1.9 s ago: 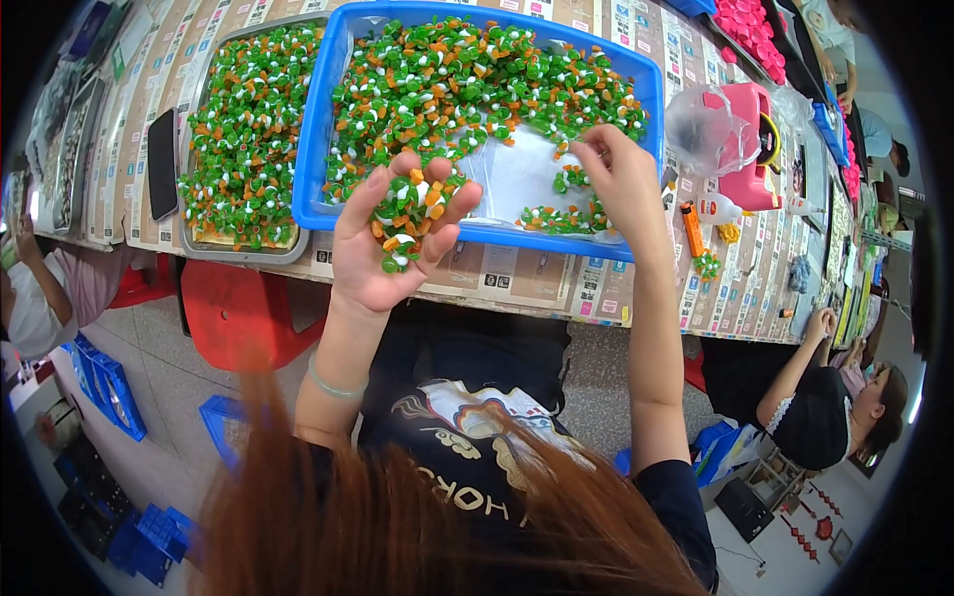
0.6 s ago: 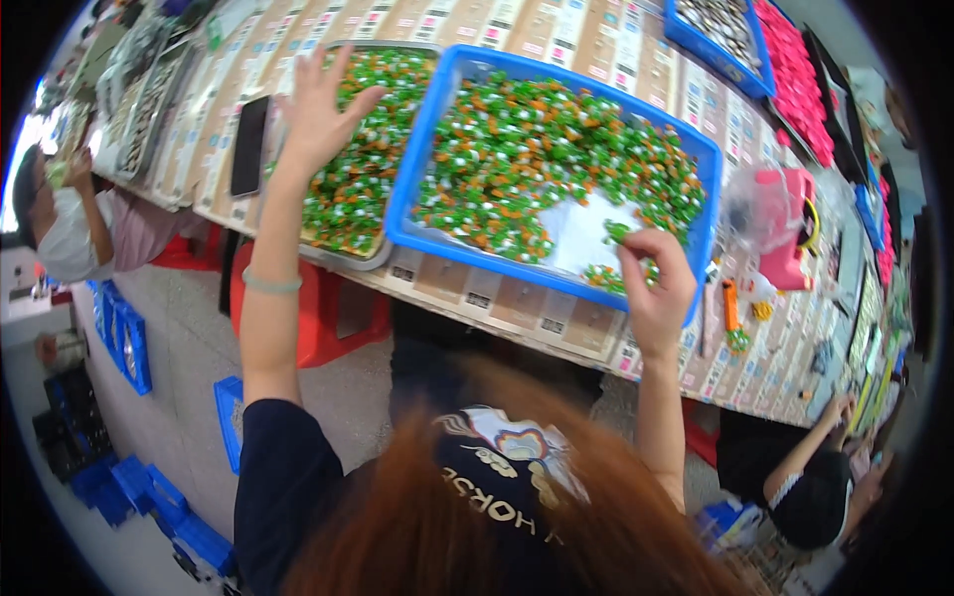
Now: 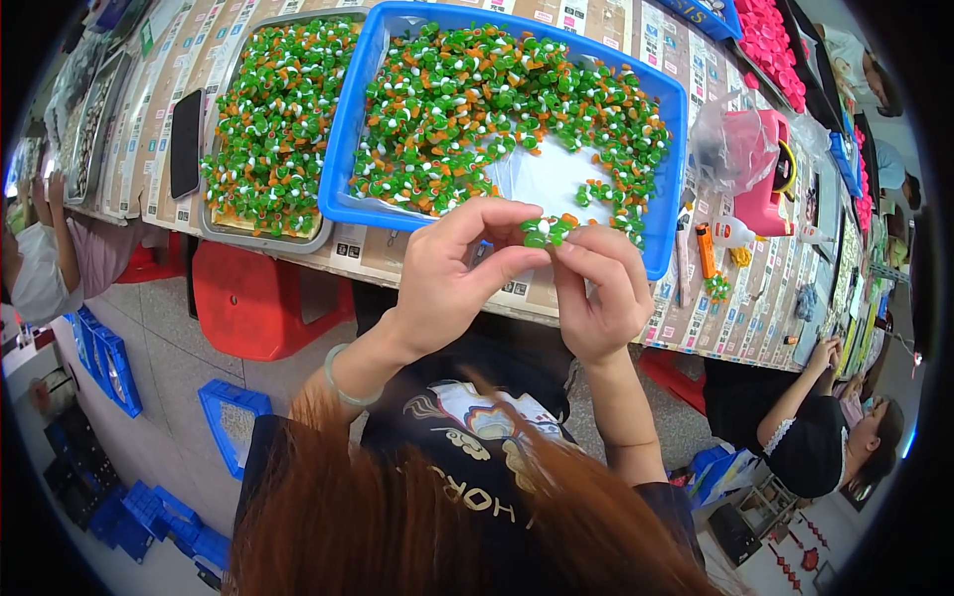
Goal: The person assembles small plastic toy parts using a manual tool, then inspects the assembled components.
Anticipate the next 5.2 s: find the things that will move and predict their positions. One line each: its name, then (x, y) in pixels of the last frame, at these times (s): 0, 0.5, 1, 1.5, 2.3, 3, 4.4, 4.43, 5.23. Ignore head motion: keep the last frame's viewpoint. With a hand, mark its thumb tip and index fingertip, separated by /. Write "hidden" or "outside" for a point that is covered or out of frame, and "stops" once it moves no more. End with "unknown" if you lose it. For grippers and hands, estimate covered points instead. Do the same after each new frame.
small green, white and orange toy: (546, 231) (545, 249) (539, 233) (495, 232) (492, 246) hidden hidden hidden hidden
small green, white and orange toy: hidden hidden hidden (613, 187) (545, 250) (549, 236) (500, 267) (500, 267) hidden
left hand: (535, 261)/(533, 214) (522, 273)/(534, 221) (510, 239)/(528, 193) (495, 208)/(516, 192) (537, 268)/(546, 232) (530, 241)/(545, 200) (541, 274)/(555, 241) (543, 279)/(558, 243) (550, 272)/(569, 229)
right hand: (554, 249)/(564, 246) (585, 261)/(571, 240) (596, 245)/(603, 230) (626, 199)/(624, 182) (573, 229)/(541, 230) (579, 256)/(618, 191) (590, 260)/(573, 237) (591, 260)/(568, 243) (613, 267)/(603, 248)

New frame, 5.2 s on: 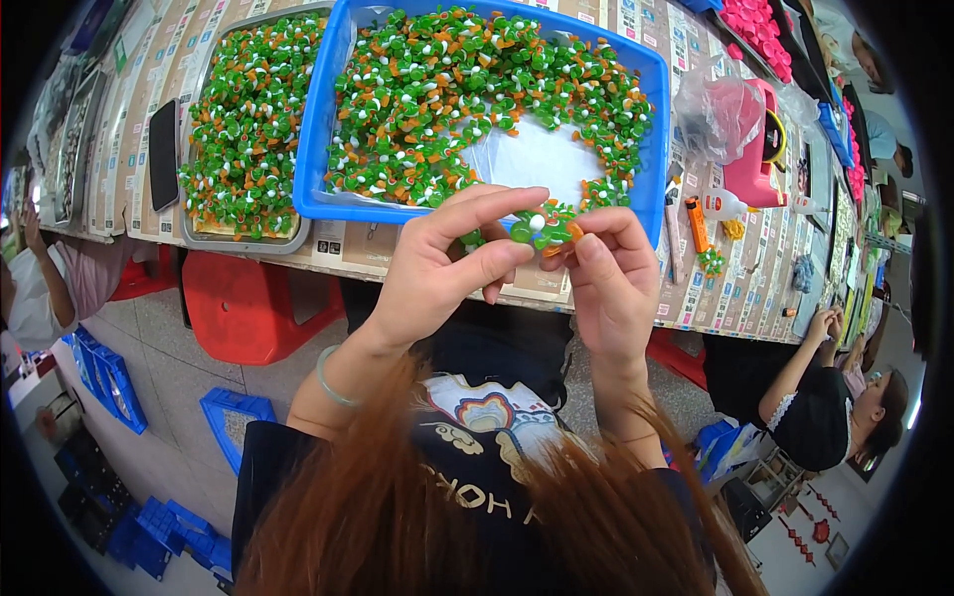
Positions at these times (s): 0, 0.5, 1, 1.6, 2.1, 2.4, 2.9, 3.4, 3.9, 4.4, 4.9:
small green, white and orange toy: (543, 231) (533, 221) (437, 194) hidden hidden hidden hidden hidden hidden hidden hidden
small green, white and orange toy: hidden hidden hidden hidden (510, 131) (534, 114) (526, 216) (547, 222) (525, 214) hidden hidden
left hand: (519, 250)/(537, 202) (519, 234)/(542, 177) (415, 153)/(457, 133) (390, 171)/(406, 143) (414, 196)/(432, 173) (414, 193)/(427, 178) (509, 226)/(520, 202) (521, 245)/(527, 198) (505, 231)/(520, 197) (172, 125)/(161, 117) (300, 125)/(288, 112)
right hand: (590, 240)/(578, 220) (546, 253)/(555, 242) (608, 65)/(629, 40) (563, 201)/(562, 161) (533, 142)/(528, 129) (539, 134)/(540, 114) (533, 239)/(551, 225) (577, 240)/(565, 207) (540, 249)/(559, 232) (637, 218)/(643, 194) (686, 186)/(677, 172)

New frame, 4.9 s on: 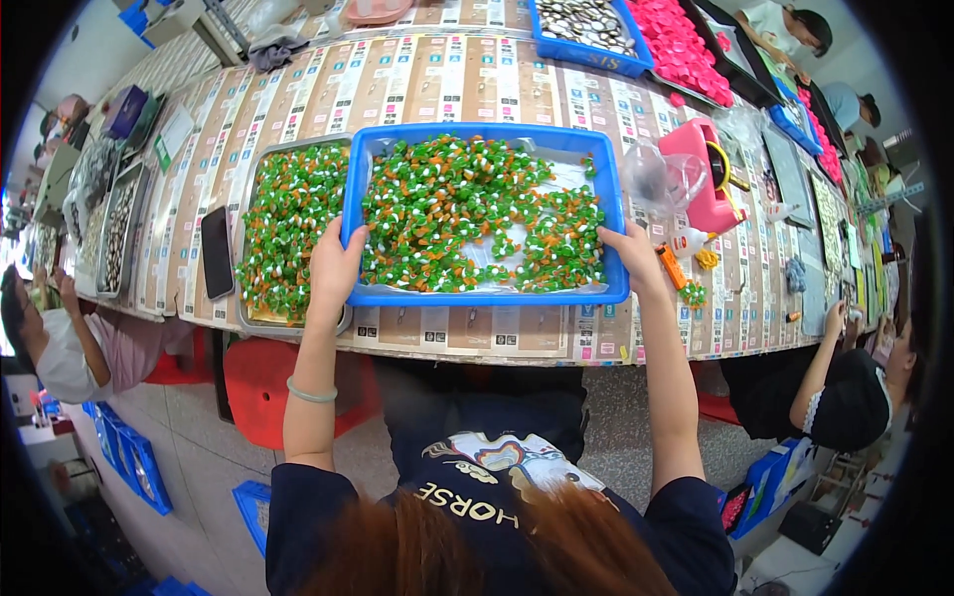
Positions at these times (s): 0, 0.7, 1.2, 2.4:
blue plastic tray of toy parts: (483, 215) (568, 190) (599, 245) (600, 224)
left hand: (362, 231)/(350, 224) (410, 201)/(413, 195) (442, 251)/(449, 238) (365, 293)/(387, 264)
right hand: (600, 230)/(596, 223) (727, 223)/(717, 184) (812, 294)/(793, 254) (779, 240)/(782, 146)

